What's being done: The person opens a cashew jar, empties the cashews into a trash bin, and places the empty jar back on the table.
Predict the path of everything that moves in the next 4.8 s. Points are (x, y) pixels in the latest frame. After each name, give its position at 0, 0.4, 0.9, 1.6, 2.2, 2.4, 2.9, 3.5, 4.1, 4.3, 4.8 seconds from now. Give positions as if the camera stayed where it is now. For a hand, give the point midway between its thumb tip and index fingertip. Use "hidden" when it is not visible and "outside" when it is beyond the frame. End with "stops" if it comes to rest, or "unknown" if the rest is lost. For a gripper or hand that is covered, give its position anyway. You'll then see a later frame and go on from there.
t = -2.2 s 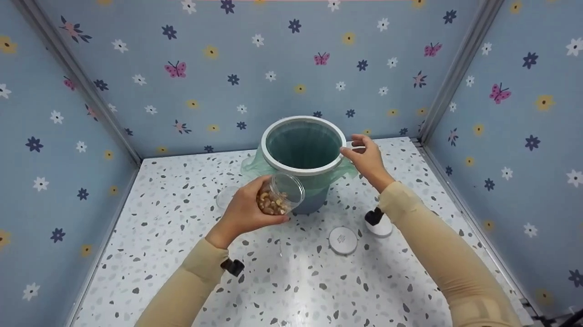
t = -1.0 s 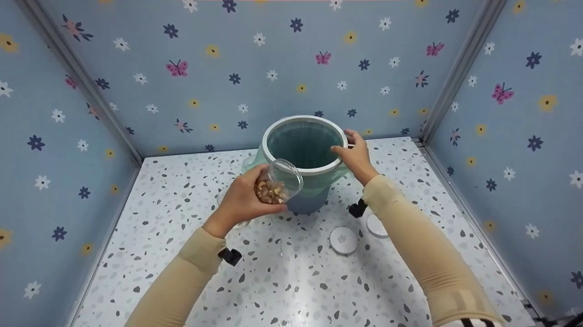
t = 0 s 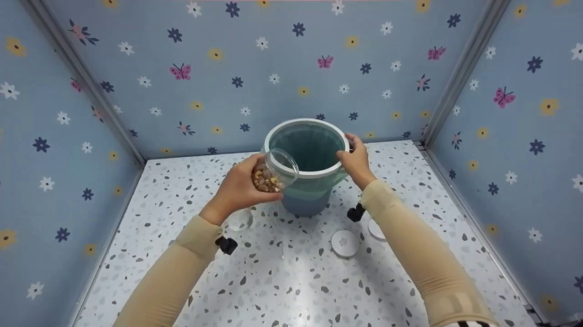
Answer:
clear plastic cashew jar: (274, 173) (274, 167) (275, 162) (274, 153) (276, 150) (276, 148) (276, 145) (276, 141) (279, 139) stops
left hand: (272, 171) (271, 167) (272, 162) (270, 155) (269, 150) (270, 148) (269, 143) (267, 139) (272, 137) stops

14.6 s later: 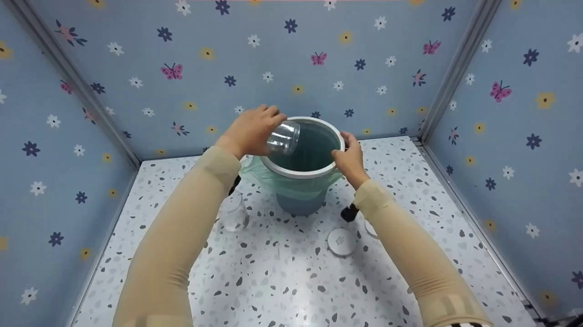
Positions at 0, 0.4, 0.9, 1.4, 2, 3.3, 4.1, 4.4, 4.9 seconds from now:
clear plastic cashew jar: (282, 137) (274, 133) (270, 133) (268, 136) (261, 141) (266, 161) (273, 187) (276, 195) (279, 208)
left hand: (271, 130) (266, 128) (261, 128) (259, 133) (255, 139) (261, 159) (269, 184) (272, 193) (275, 205)

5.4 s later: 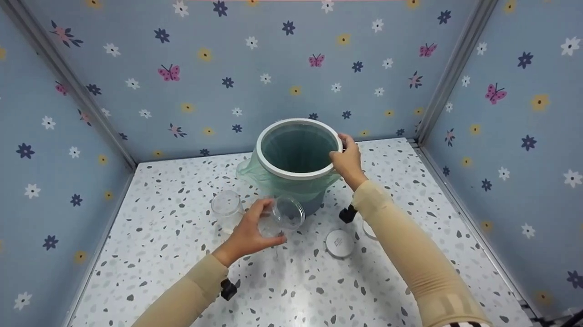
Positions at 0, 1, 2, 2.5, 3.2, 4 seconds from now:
clear plastic cashew jar: (281, 219) (285, 228) (282, 234) (280, 235) (279, 236) (268, 240)
left hand: (277, 216) (279, 227) (276, 231) (273, 231) (272, 233) (265, 236)

